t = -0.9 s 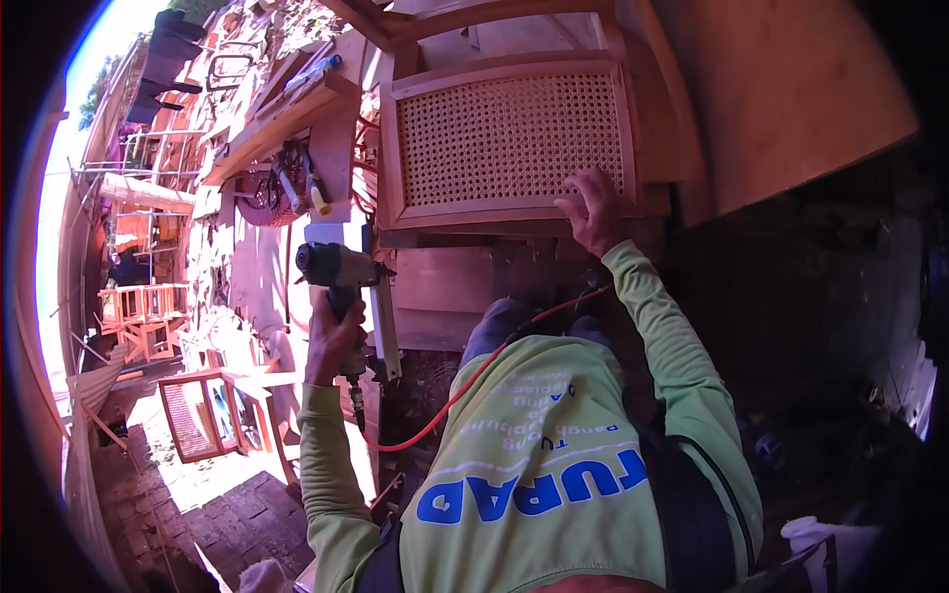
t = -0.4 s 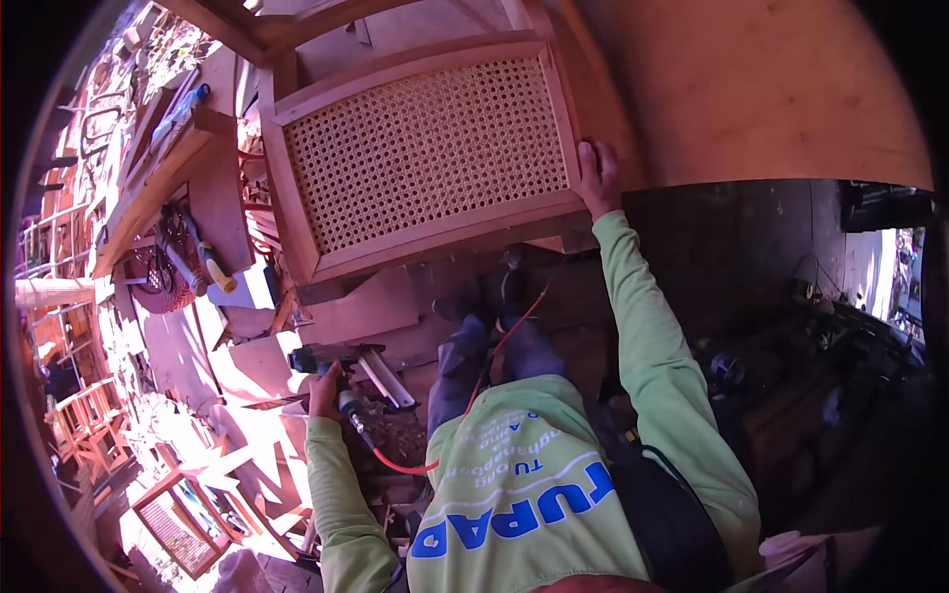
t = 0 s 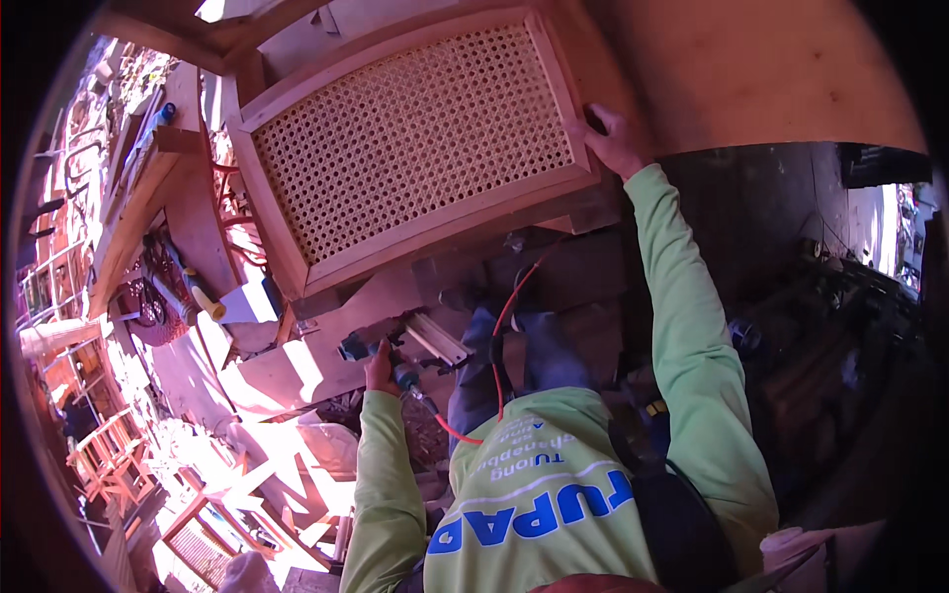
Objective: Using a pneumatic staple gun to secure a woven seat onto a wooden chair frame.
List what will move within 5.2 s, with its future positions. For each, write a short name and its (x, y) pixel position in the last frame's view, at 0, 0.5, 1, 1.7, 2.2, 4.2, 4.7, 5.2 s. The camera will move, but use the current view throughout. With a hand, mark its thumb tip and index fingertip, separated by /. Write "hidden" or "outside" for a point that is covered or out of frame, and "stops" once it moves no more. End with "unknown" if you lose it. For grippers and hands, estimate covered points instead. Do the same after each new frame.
pneumatic staple gun with red hose: (397, 351) (428, 349) (436, 337) (455, 261) (445, 258) hidden hidden hidden
left hand: (385, 339)/(389, 345) (415, 339)/(419, 345) (423, 326)/(425, 335) (433, 240)/(434, 247) (423, 231)/(430, 230) (489, 288)/(490, 288) (487, 235)/(492, 195) (491, 229)/(488, 195)
right hand: (564, 123)/(573, 115) (549, 138)/(558, 118) (549, 141)/(563, 119) (544, 97)/(562, 50) (545, 335)/(518, 348) (615, 337)/(614, 336) (600, 174)/(605, 164) (573, 169)/(561, 168)

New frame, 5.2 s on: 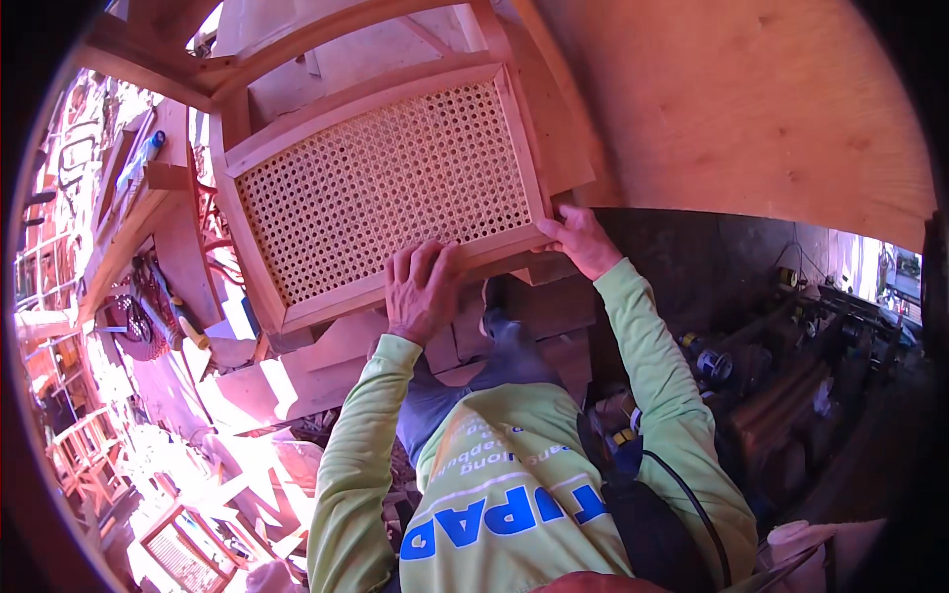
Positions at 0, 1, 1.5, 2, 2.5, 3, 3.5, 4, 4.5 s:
left hand: (458, 276)/(455, 245) (507, 196)/(524, 178) (505, 192)/(524, 171) (321, 344)/(295, 334) (298, 290)/(284, 281) (303, 324)/(292, 313) (295, 333)/(295, 323) (345, 322)/(354, 315) (350, 247)/(333, 224)
right hand: (540, 220)/(530, 216) (524, 220)/(516, 206) (513, 219)/(509, 208) (557, 212)/(553, 208) (390, 219)/(368, 197) (249, 266)/(258, 252) (245, 269)/(250, 254) (430, 200)/(435, 172) (501, 124)/(520, 112)

